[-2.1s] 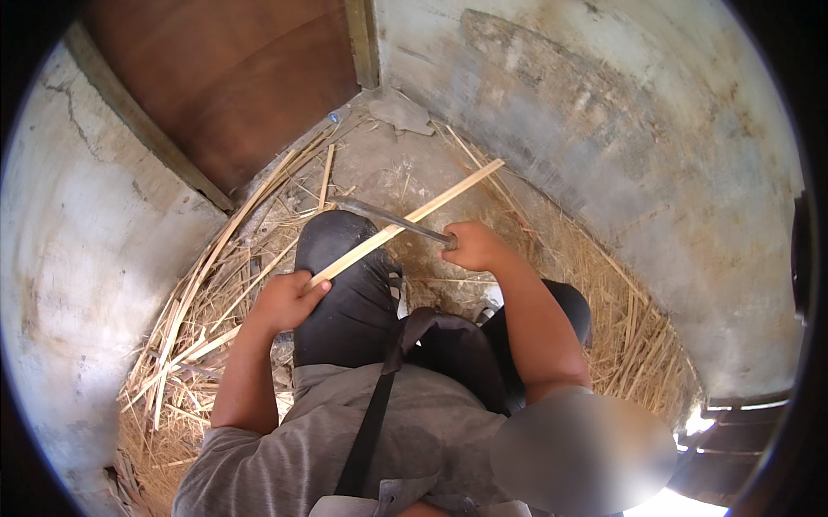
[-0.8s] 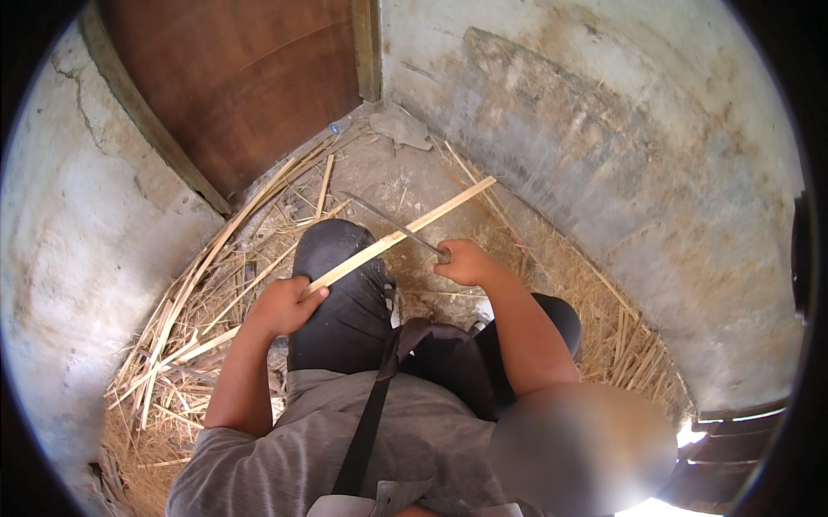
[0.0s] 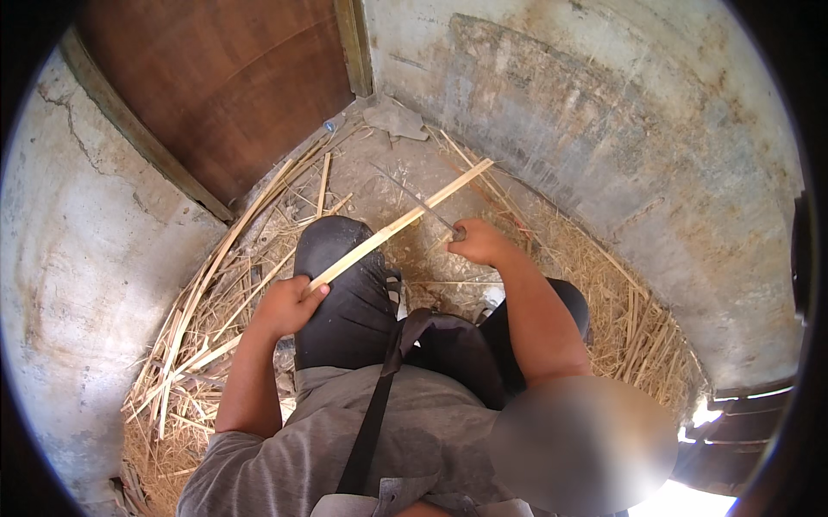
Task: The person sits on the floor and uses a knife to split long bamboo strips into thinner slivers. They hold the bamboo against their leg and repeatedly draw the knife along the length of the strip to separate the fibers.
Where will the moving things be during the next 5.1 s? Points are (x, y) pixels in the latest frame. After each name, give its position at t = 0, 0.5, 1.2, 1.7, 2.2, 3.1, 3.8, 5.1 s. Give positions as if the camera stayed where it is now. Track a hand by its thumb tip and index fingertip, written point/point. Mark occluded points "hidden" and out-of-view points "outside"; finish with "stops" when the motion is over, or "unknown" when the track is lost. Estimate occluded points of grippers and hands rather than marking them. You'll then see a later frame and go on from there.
long metal knife: (422, 203) (413, 204) (400, 222) (387, 228) (407, 217) (433, 205) (425, 210) (414, 205)
right hand: (447, 247)/(457, 229) (446, 247)/(455, 231) (444, 251)/(451, 234) (436, 261)/(441, 242) (440, 257)/(448, 239) (449, 245)/(460, 228) (447, 246)/(456, 230) (443, 251)/(452, 234)

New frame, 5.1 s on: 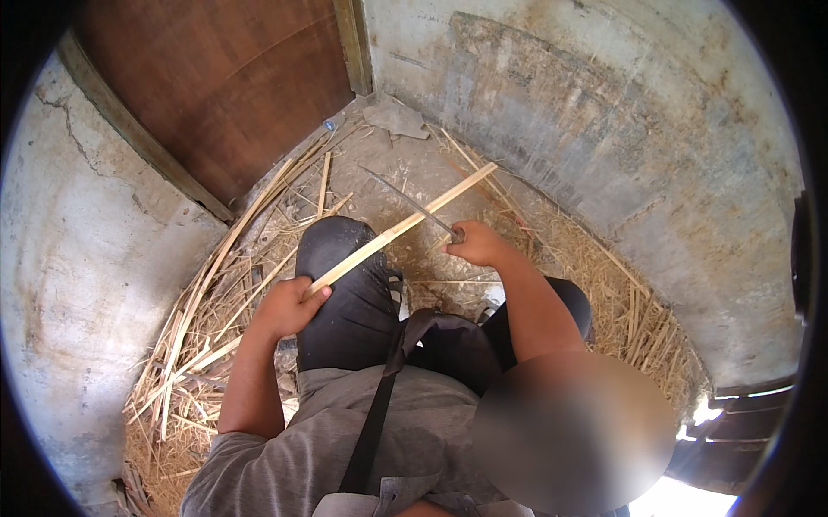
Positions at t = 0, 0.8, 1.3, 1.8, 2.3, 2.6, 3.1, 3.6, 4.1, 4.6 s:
long metal knife: (415, 204) (412, 205) (412, 204) (403, 225) (411, 227) (435, 212) (447, 204) (445, 203) (401, 220) (407, 217)
right hand: (444, 251)/(453, 233) (442, 253)/(451, 235) (442, 251)/(451, 233) (444, 257)/(449, 237) (445, 256)/(450, 239) (456, 247)/(465, 231) (460, 244)/(472, 226) (458, 242)/(469, 226) (443, 257)/(449, 238) (442, 257)/(449, 238)

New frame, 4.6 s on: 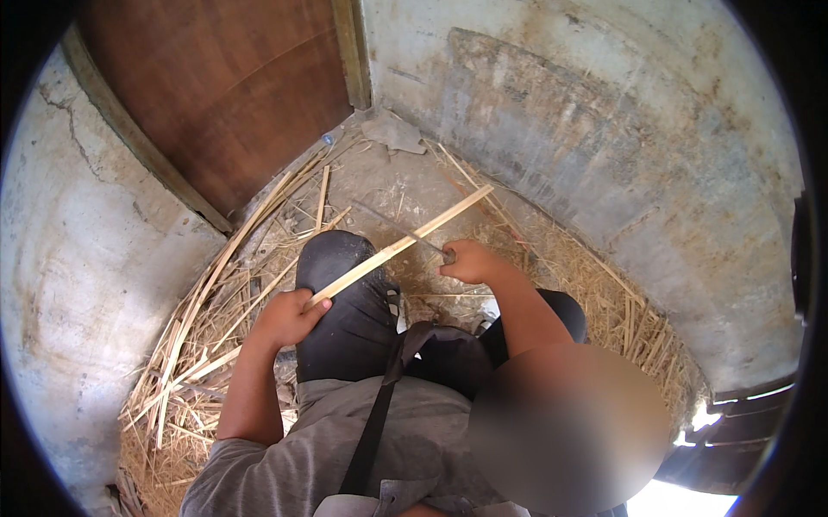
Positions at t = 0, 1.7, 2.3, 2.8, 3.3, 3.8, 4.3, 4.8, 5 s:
long metal knife: (405, 231) (445, 222) (401, 238) (438, 224) (455, 217) (421, 227) (377, 250) (421, 222) (386, 238)
right hand: (440, 271)/(446, 253) (457, 255)/(466, 240) (435, 272)/(443, 255) (449, 258)/(460, 240) (458, 249)/(471, 235) (441, 263)/(448, 244) (429, 278)/(430, 258) (443, 262)/(450, 243) (433, 276)/(435, 257)

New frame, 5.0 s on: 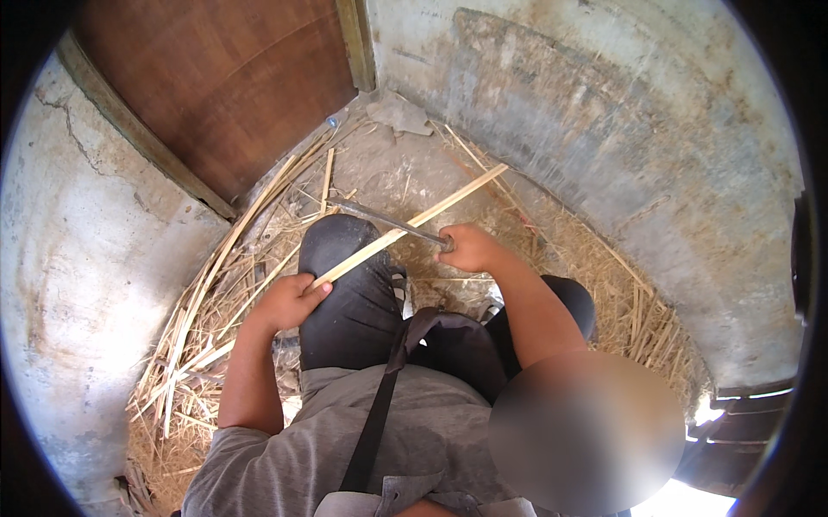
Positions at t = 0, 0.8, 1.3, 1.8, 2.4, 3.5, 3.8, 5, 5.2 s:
long metal knife: (392, 221) (408, 209) (394, 225) (437, 205) (415, 216) (417, 219) (448, 206) (461, 189) (411, 217)
right hand: (439, 260)/(442, 241) (445, 253)/(452, 233) (440, 259)/(444, 237) (452, 242)/(461, 225) (443, 250)/(449, 233) (443, 252)/(449, 233) (454, 240)/(461, 224) (465, 229)/(477, 215) (442, 251)/(449, 234)

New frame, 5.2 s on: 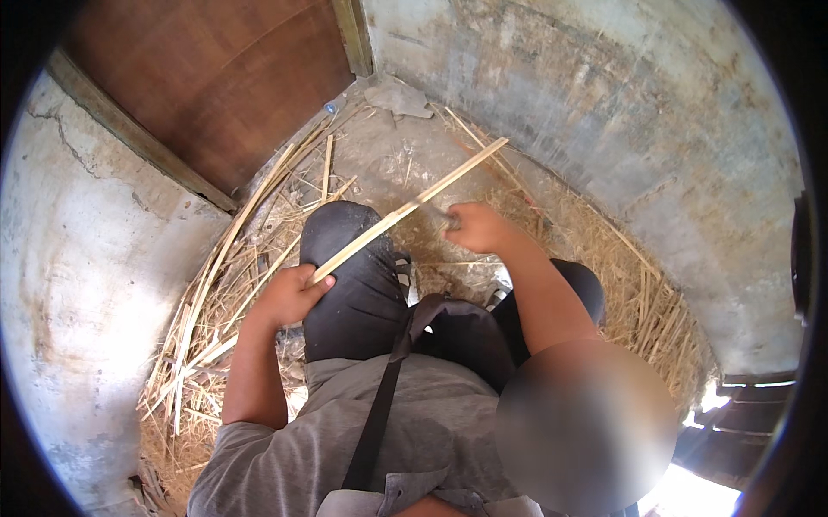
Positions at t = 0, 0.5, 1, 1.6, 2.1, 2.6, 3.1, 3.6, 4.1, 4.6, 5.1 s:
long metal knife: (414, 202) (441, 183) (460, 168) (474, 163) (543, 120) (550, 193) (551, 197) (549, 199) (557, 201) (530, 205) (525, 195)
short wide bamboo strip: (409, 208) (411, 208) (413, 211) (412, 207) (328, 195) (291, 183) (275, 224) stops
long thin bamboo strip: (326, 176) (326, 176) (326, 176) (326, 176) (326, 176) (326, 176) (326, 176) (308, 271) (314, 254) (319, 241) (297, 227)
left hand: (332, 281)/(308, 291) (332, 283)/(308, 290) (334, 282)/(310, 289) (338, 282)/(314, 291) (260, 306)/(255, 324) (241, 263)/(235, 274) (290, 318)/(280, 311) (335, 382)/(322, 376) (337, 367)/(325, 368) (326, 355)/(322, 357) (296, 339)/(302, 354)
right hand: (446, 236)/(453, 218) (458, 225)/(467, 207) (474, 213)/(485, 199) (485, 204)/(497, 191) (540, 169)/(554, 162) (559, 233)/(570, 231) (561, 235)/(572, 232) (562, 234)/(572, 229) (566, 240)/(578, 232) (555, 245)/(567, 229) (553, 244)/(565, 228)

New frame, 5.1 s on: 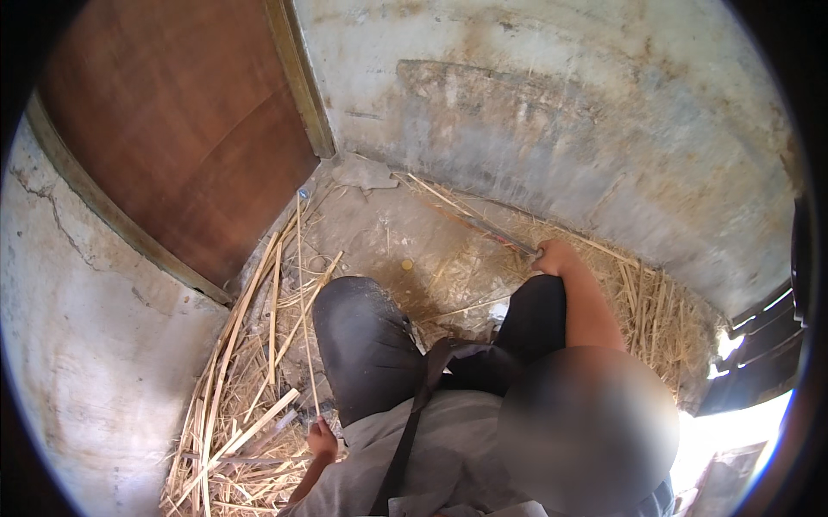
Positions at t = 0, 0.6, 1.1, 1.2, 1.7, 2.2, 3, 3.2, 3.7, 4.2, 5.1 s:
long metal knife: (498, 234) (475, 206) (404, 203) (406, 199) (376, 272) (415, 242) (373, 310) (435, 247) (377, 299) (408, 257) (383, 266)
long thin bamboo strip: (303, 308) (313, 213) (372, 234) (380, 234) (398, 240) (397, 241) (405, 253) (401, 247) (406, 251) (411, 252) (393, 243)
left hand: (319, 415)/(328, 428) (317, 401)/(323, 412) (315, 429)/(313, 436) (315, 427)/(309, 432) (334, 396)/(324, 407) (330, 394)/(320, 411) (329, 393)/(318, 409) (330, 392)/(320, 405) (328, 393)/(317, 407) (332, 388)/(318, 404) (333, 390)/(324, 405)
right hand: (534, 267)/(540, 250) (487, 240)/(496, 230) (430, 269)/(429, 263) (430, 270)/(426, 260) (431, 293)/(430, 278) (445, 273)/(445, 257) (435, 309)/(431, 294) (447, 271)/(451, 258) (432, 303)/(430, 287) (441, 286)/(442, 270) (432, 298)/(430, 280)

